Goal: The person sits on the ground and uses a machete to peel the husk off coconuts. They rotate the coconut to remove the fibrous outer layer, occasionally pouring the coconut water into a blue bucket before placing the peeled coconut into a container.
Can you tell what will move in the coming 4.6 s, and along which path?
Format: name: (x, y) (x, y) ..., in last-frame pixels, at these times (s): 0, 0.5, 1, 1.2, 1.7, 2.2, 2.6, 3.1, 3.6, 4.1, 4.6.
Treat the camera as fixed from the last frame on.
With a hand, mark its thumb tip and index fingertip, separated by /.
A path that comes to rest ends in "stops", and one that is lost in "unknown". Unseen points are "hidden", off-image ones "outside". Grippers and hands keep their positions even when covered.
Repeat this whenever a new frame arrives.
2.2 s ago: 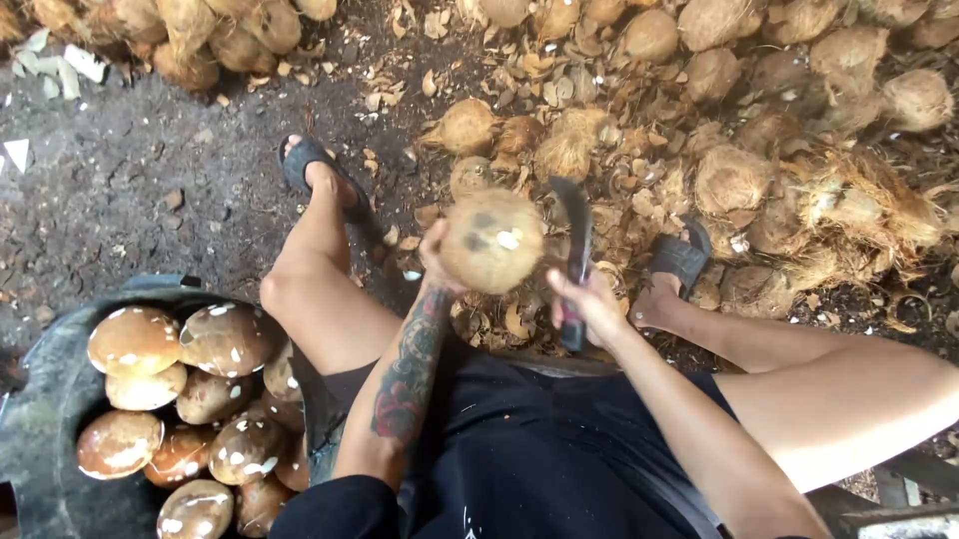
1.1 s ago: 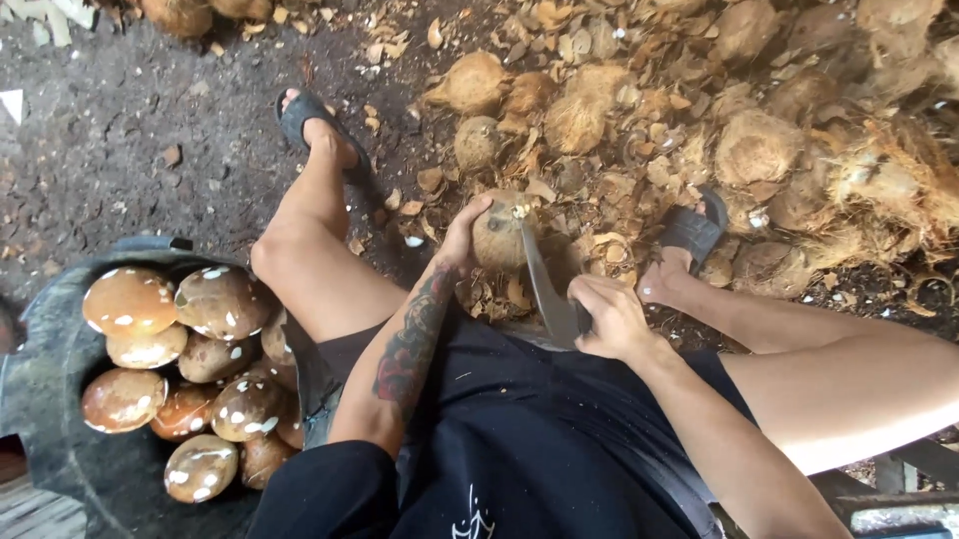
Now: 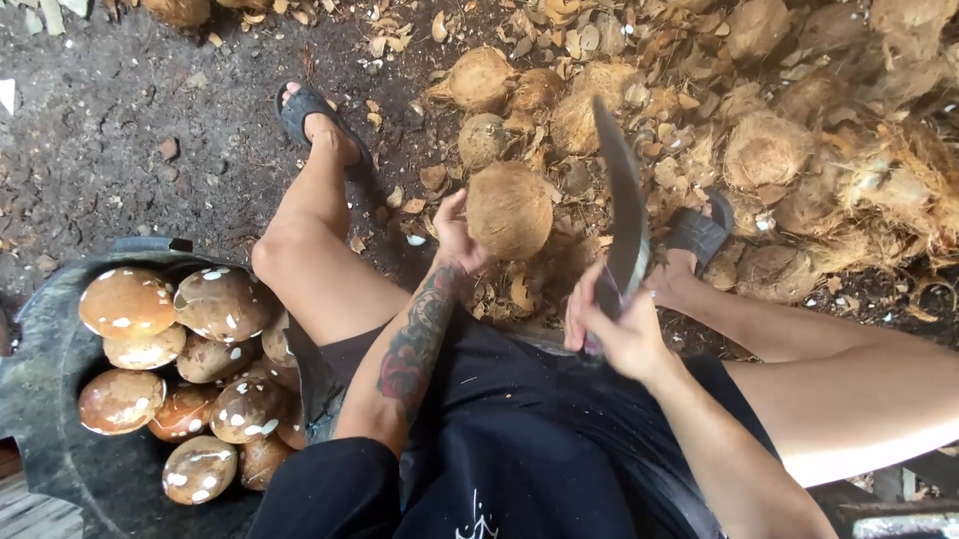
tan coconut: (508, 211) (501, 221) (496, 215) (499, 214) (504, 221) (497, 214) (495, 226) (503, 221) (490, 216) (496, 227) (490, 213)
curved machete: (626, 240) (562, 287) (585, 285) (606, 241) (564, 262) (547, 261) (647, 223) (566, 266) (605, 273) (598, 280) (577, 285)
left hand: (459, 184)/(496, 180) (470, 187)/(495, 188) (462, 183)/(500, 182) (469, 179)/(496, 181) (468, 191)/(504, 193) (460, 186)/(488, 181) (461, 194)/(490, 193) (464, 188)/(501, 191) (430, 179)/(475, 183) (459, 188)/(489, 193) (452, 193)/(484, 189)
right hand: (571, 304)/(583, 310) (561, 347)/(573, 361) (580, 317)/(580, 318) (577, 319)/(582, 323) (567, 319)/(567, 321) (550, 318)/(557, 322) (600, 312)/(601, 319) (567, 329)/(573, 332) (599, 313)/(600, 331) (591, 315)/(594, 293) (563, 312)/(570, 306)

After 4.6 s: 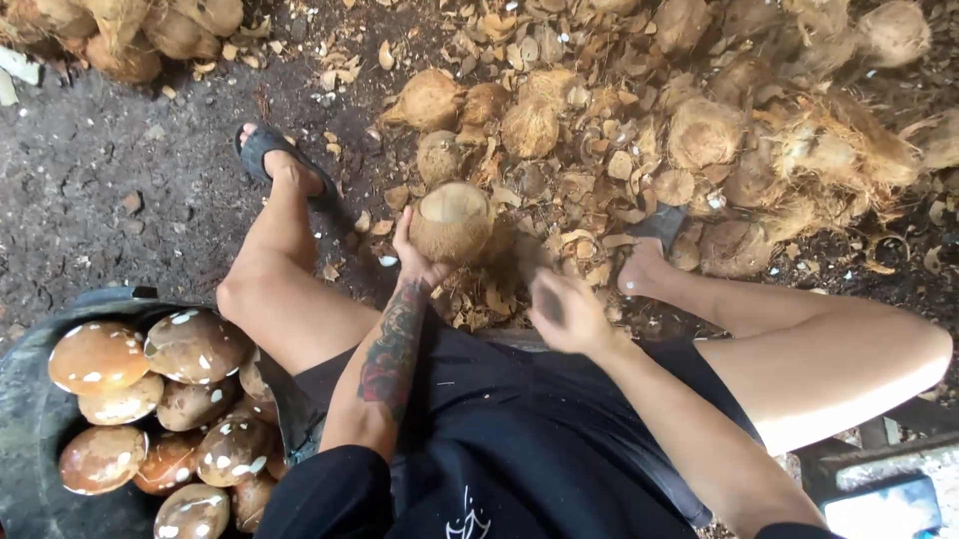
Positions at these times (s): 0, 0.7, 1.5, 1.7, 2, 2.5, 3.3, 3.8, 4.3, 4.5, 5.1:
tan coconut: (451, 223) (460, 235) (462, 232) (459, 237) (464, 242) (463, 246) (458, 230) (463, 230) (461, 244) (456, 232) (446, 219)
curved machete: (539, 280) (523, 279) (537, 265) (626, 229) (549, 273) (534, 293) (549, 294) (504, 267) (679, 404) (543, 293) (544, 294)
left hand: (410, 208)/(443, 201) (440, 196)/(454, 198) (430, 212)/(452, 205) (437, 213)/(457, 215) (434, 211)/(461, 212) (440, 215)/(465, 222) (436, 205)/(469, 208) (433, 203)/(470, 207) (426, 205)/(461, 208) (417, 204)/(460, 206) (407, 205)/(435, 191)
right hand: (529, 308)/(535, 301) (533, 326)/(529, 327) (548, 323)/(552, 331) (557, 318)/(569, 326) (565, 321)/(570, 331) (565, 319)/(558, 304) (548, 330)/(551, 330) (530, 318)/(530, 319) (535, 328)/(534, 332) (539, 331)/(543, 338) (528, 312)/(530, 319)

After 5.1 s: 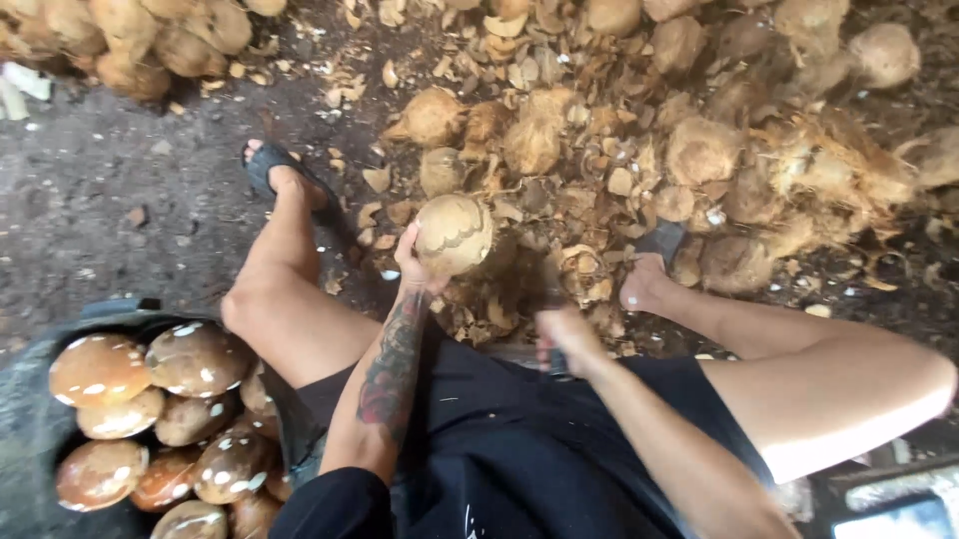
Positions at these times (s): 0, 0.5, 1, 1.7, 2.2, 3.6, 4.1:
tan coconut: (453, 234) (465, 238) (461, 246) (465, 243) (463, 246) (471, 244) (476, 230)
curved machete: (551, 307) (551, 306) (717, 343) (598, 321) (692, 294) (744, 363) (508, 272)
left hand: (414, 221)/(441, 207) (439, 225)/(451, 210) (432, 221)/(454, 220) (433, 218)/(459, 220) (427, 221)/(454, 221) (451, 227)/(455, 210) (460, 220)/(472, 206)
right hand: (536, 325)/(538, 332) (532, 314)/(533, 318) (559, 315)/(562, 326) (538, 311)/(541, 321) (562, 330)/(568, 341) (547, 334)/(558, 348) (534, 336)/(537, 337)

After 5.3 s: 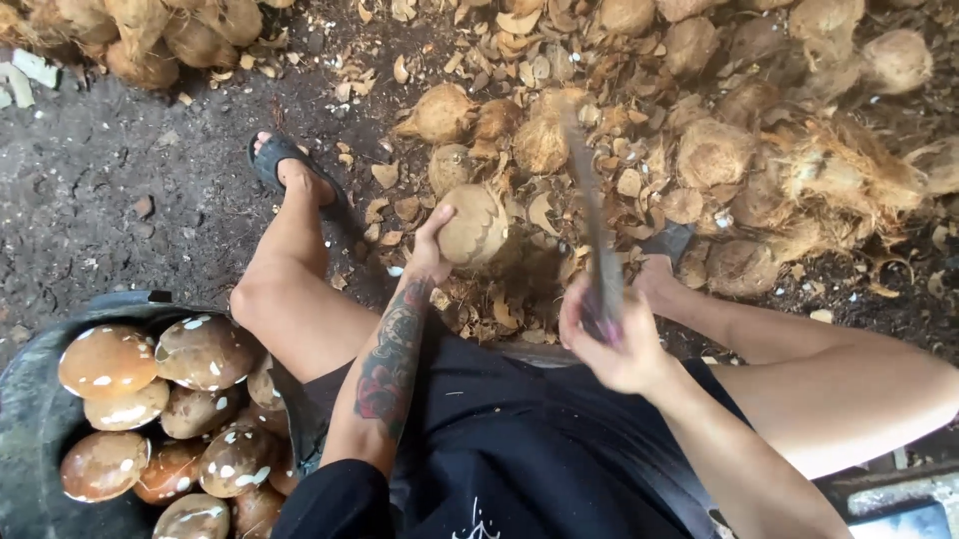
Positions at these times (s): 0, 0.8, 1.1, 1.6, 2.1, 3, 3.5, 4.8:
tan coconut: (472, 226) (480, 245) (484, 240) (481, 234) (480, 231) (478, 214) (275, 150) outside
curved machete: (599, 247) (716, 407) (555, 289) (571, 297) (531, 281) (514, 265) (410, 196) outside
left hand: (452, 205)/(463, 195) (461, 226)/(478, 223) (457, 234)/(473, 220) (451, 221)/(476, 206) (462, 211)/(478, 209) (477, 210)/(472, 181) (145, 134)/(258, 121) outside
right hand: (561, 319)/(568, 328) (576, 329)/(580, 328) (555, 344)/(563, 361) (562, 333)/(569, 327) (546, 322)/(553, 332) (513, 333)/(515, 333) (470, 254)/(484, 244) outside

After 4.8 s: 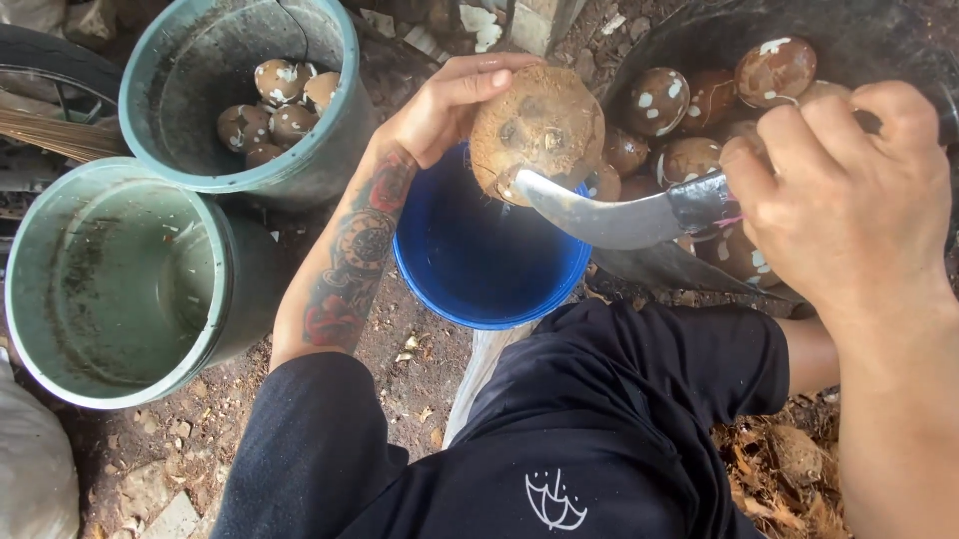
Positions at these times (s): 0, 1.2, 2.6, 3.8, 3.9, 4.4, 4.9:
tan coconut: (536, 135) (533, 125) (527, 118) (606, 67) (724, 24) outside outside
curved machete: (637, 219) (660, 211) (655, 203) (672, 199) (735, 180) outside outside
left hand: (509, 79)/(542, 64) (530, 98)/(544, 49) (526, 90)/(533, 36) (606, 6)/outside outside outside (879, 525)/outside
right hand: (782, 122)/(760, 173) (834, 159)/(775, 162) (831, 158)/(779, 170) (799, 185)/(790, 172) (812, 233)/(817, 195) outside (676, 502)/(669, 513)

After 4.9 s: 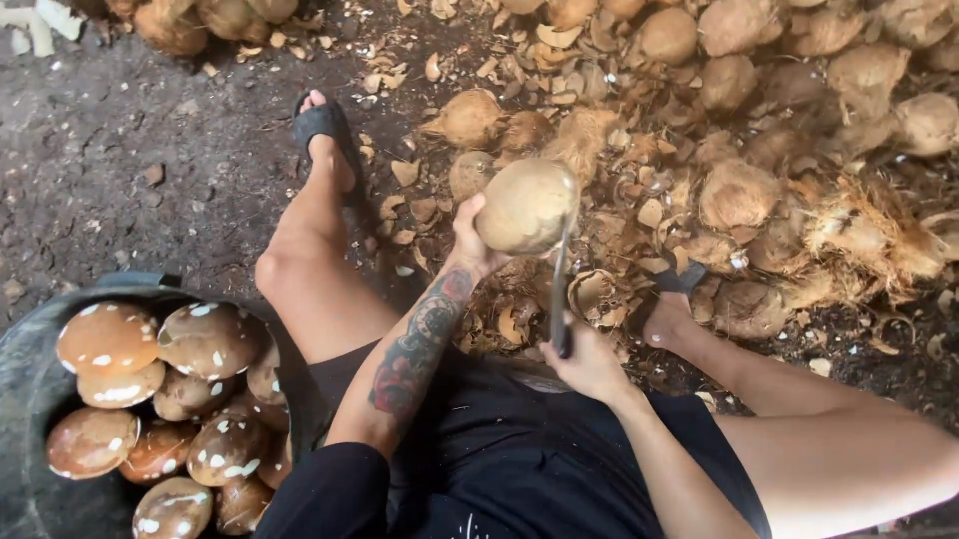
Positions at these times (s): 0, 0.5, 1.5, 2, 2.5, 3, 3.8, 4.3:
tan coconut: (526, 207) (490, 237) (494, 255) (494, 265) (504, 287) (492, 280) (485, 257) (499, 275)
curved machete: (560, 281) (808, 459) (599, 361) (714, 336) (593, 323) (575, 341) (602, 313) (557, 329)
left hand: (478, 192)/(518, 177) (464, 216)/(487, 220) (487, 230)/(501, 233) (481, 235)/(497, 239) (480, 254)/(503, 255) (457, 231)/(492, 237) (443, 220)/(485, 220) (473, 235)/(502, 245)
right hand: (543, 342)/(556, 340) (604, 369)/(615, 378) (556, 348)/(569, 362) (590, 381)/(606, 389) (572, 361)/(576, 379) (574, 376)/(576, 385) (581, 365)/(593, 386) (566, 382)/(571, 388)

